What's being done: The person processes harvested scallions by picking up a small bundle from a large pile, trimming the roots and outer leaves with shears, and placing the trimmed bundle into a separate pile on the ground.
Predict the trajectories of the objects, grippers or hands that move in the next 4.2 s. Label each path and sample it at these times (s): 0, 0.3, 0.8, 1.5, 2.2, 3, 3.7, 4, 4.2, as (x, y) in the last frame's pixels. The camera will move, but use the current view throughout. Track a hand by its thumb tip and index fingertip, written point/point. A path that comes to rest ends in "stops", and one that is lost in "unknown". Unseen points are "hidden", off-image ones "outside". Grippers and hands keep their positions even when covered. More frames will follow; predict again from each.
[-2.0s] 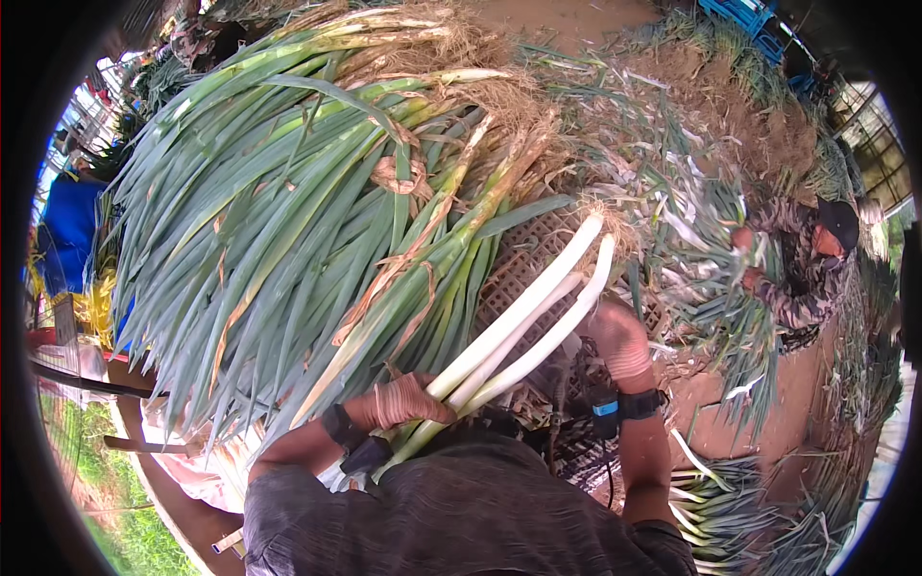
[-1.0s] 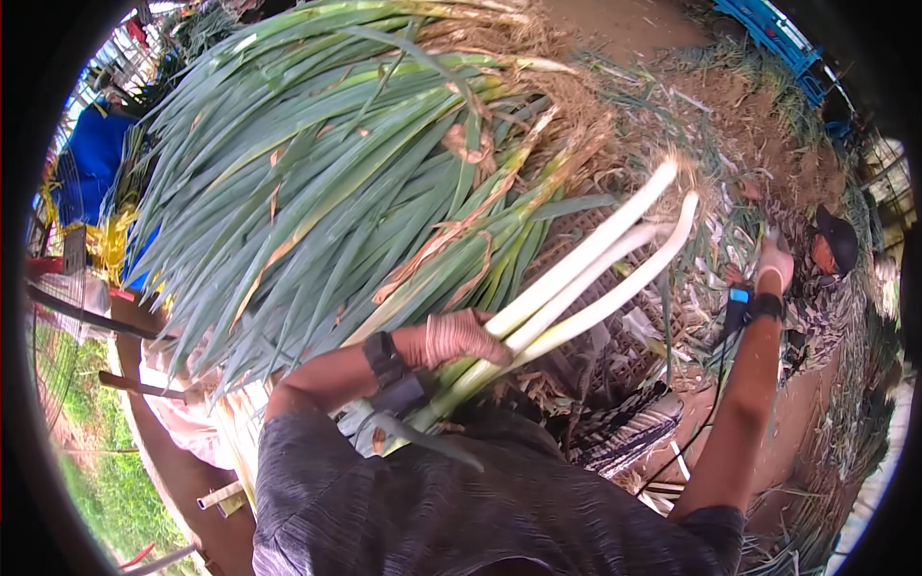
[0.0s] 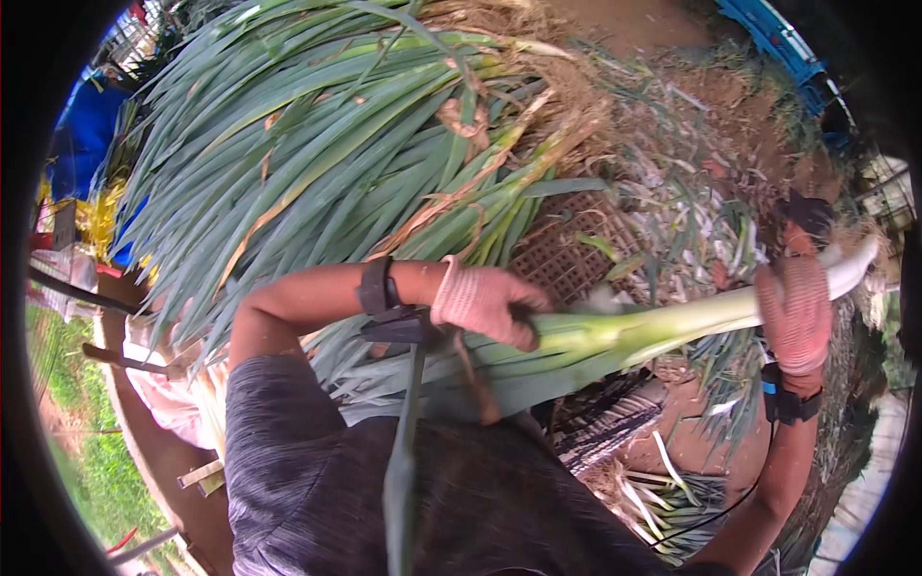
small bunch of peeled scallions: (605, 338) (711, 277) (868, 156) (737, 230) (614, 347) (612, 333) (660, 327) (669, 329) (680, 355)
left hand: (526, 345)/(544, 325) (594, 254)/(617, 229) (584, 83)/(574, 82) (646, 209)/(646, 181) (617, 335)/(605, 289) (619, 111)/(603, 125) (639, 271)/(637, 271) (623, 223)/(637, 246) (613, 187)/(614, 187)

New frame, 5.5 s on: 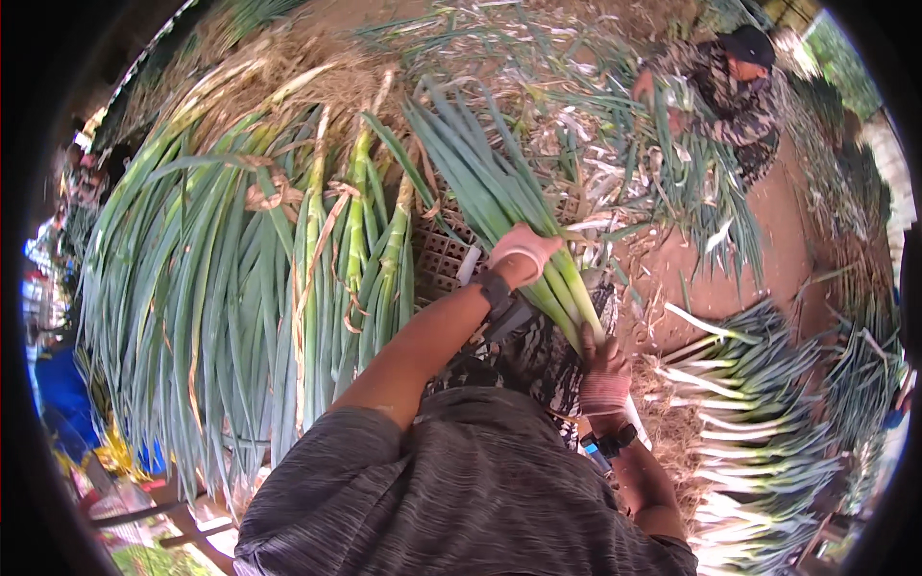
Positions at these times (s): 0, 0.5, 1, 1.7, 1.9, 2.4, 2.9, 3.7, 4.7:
small bunch of peeled scallions: (545, 271) (534, 268) (582, 277) hidden outside hidden hidden hidden hidden
bunch of scallions with roots: hidden hidden hidden hidden hidden hidden (390, 270) (380, 249) (378, 261)
left hand: (556, 235)/(527, 232) (445, 24)/(416, 1) (470, 238)/(481, 267) (588, 157)/(603, 151) (477, 173)/(487, 175) (411, 309)/(399, 270) (423, 244)/(398, 215) (353, 185)/(315, 165) (367, 226)/(341, 202)
right hand: (600, 351)/(589, 319) (596, 346)/(583, 314) (623, 327)/(617, 289) unknown

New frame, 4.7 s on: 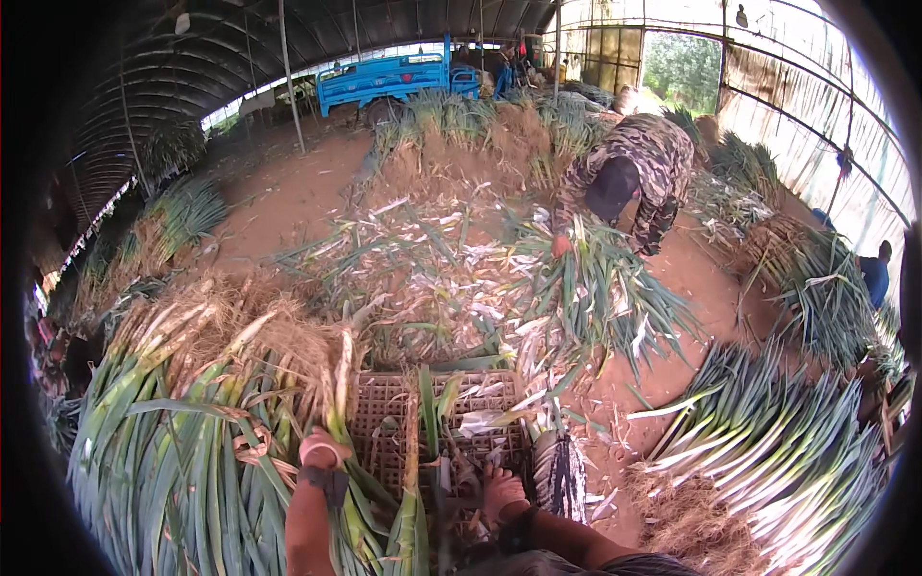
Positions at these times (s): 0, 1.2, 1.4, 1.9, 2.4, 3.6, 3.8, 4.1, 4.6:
dark hand-held trimming shears: (467, 475) (480, 528) (479, 544) (462, 507) (441, 447) (455, 469) (441, 449) (446, 465) (428, 416)
bunch of scallions with roots: (360, 482) (375, 529) (383, 541) (391, 528) (403, 508) (411, 519) stops
left hand: (341, 454)/(310, 436) (412, 528)/(397, 506) (420, 536)/(410, 524) (427, 529)/(400, 520) (433, 520)/(404, 515) (432, 522)/(404, 516) (431, 522)/(402, 516) (431, 517)/(401, 516) (428, 515)/(405, 518)
right hand: (487, 497)/(490, 463) (522, 563)/(494, 514) (519, 570)/(491, 532) (479, 537)/(466, 499) (442, 475)/(452, 449) (457, 494)/(460, 461) (443, 474)/(451, 444) (451, 485)/(454, 446) (426, 439)/(438, 409)

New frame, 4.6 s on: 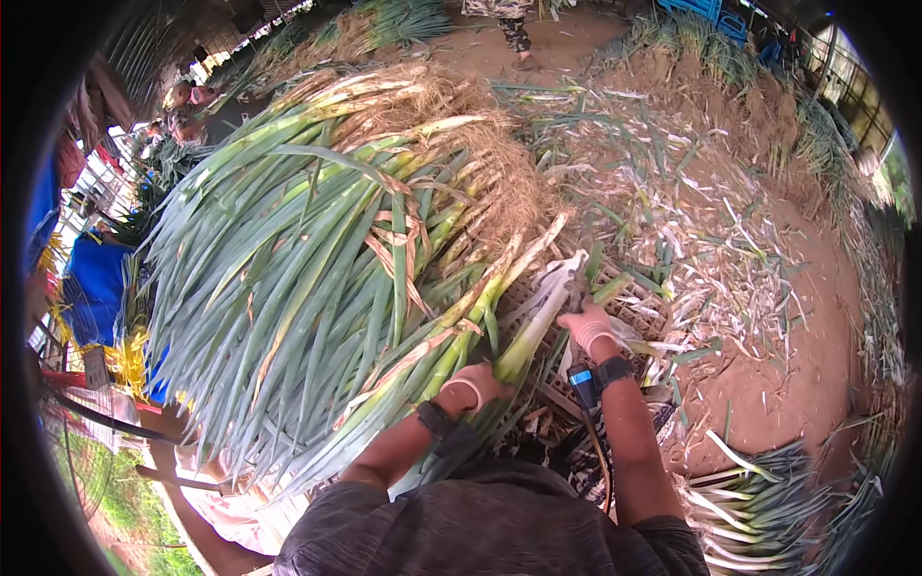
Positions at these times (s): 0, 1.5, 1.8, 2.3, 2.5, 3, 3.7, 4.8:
dark hand-held trimming shears: (576, 298) (502, 395) (510, 367) (516, 358) (519, 331) (526, 294) (560, 373) (504, 374)
bunch of scallions with roots: (494, 377) (446, 359) (451, 363) (459, 356) (462, 347) (466, 339) (501, 364) (468, 363)
left hand: (511, 386)/(488, 374) (466, 356)/(453, 336) (456, 341)/(451, 337) (482, 350)/(455, 336) (480, 348)/(455, 335) (470, 337)/(460, 335) (496, 364)/(489, 350) (456, 327)/(456, 309)
right hand: (561, 318)/(588, 299) (511, 451)/(522, 386) (510, 419)/(533, 361) (512, 409)/(538, 353) (510, 372)/(540, 328) (515, 324)/(542, 290) (548, 413)/(577, 363) (503, 419)/(524, 365)

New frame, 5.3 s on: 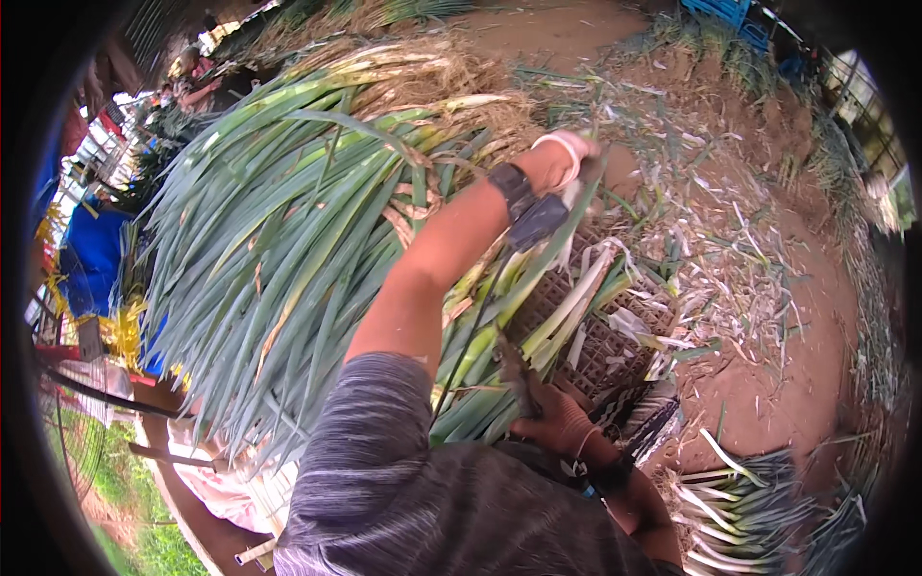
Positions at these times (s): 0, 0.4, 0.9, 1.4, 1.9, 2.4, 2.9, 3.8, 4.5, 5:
dark hand-held trimming shears: (517, 377) (537, 327) (521, 338) (556, 264) (565, 247) (556, 339) (503, 366) (516, 362) (512, 382) (510, 357)
bunch of scallions with roots: (497, 353) (500, 348) (489, 340) (498, 324) (503, 326) (501, 346) (450, 372) (477, 346) stops
left hand: (604, 151)/(600, 154) (509, 287)/(511, 273) (480, 300)/(480, 293) (486, 300)/(481, 292) (496, 308)/(487, 298) (501, 322)/(492, 311) (430, 360)/(417, 338) (479, 318)/(461, 301) (476, 329)/(458, 293) (473, 332)/(458, 285)
right hand: (514, 425)/(528, 372) (531, 361)/(552, 323) (515, 384)/(539, 335) (545, 292)/(571, 271) (556, 258)/(564, 260) (550, 381)/(568, 338) (507, 415)/(522, 360) (518, 411)/(534, 360) (517, 435)/(531, 376) (508, 407)/(529, 351)

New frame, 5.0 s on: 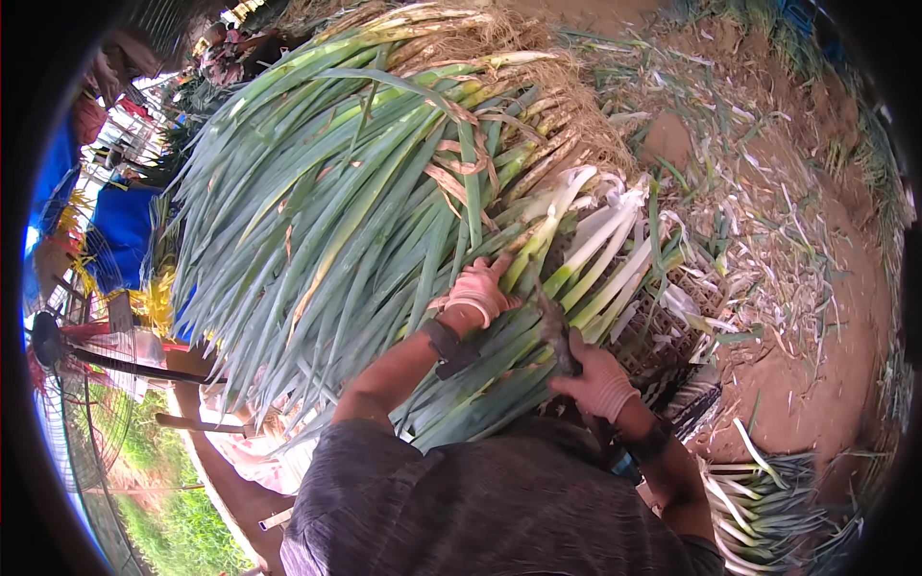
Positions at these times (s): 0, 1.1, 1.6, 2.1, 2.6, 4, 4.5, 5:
dark hand-held trimming shears: (556, 331) (568, 277) (567, 283) (631, 333) hidden hidden hidden hidden
bunch of scallions with roots: (519, 317) (530, 300) (529, 302) (542, 302) (534, 297) (578, 342) (529, 324) (509, 358)
left hand: (518, 301)/(504, 251) (520, 296)/(502, 267) (516, 292)/(500, 273) (550, 266)/(534, 249) (549, 234)/(542, 246) (534, 335)/(567, 324) (495, 341)/(517, 333) (496, 353)/(518, 364)
right hand: (550, 384)/(575, 325) (566, 317)/(593, 269) (564, 333)/(587, 285) (621, 355)/(654, 321) (601, 278)/(596, 279) (676, 392)/(585, 253) (717, 145)/(669, 112) (783, 18)/(777, 26)

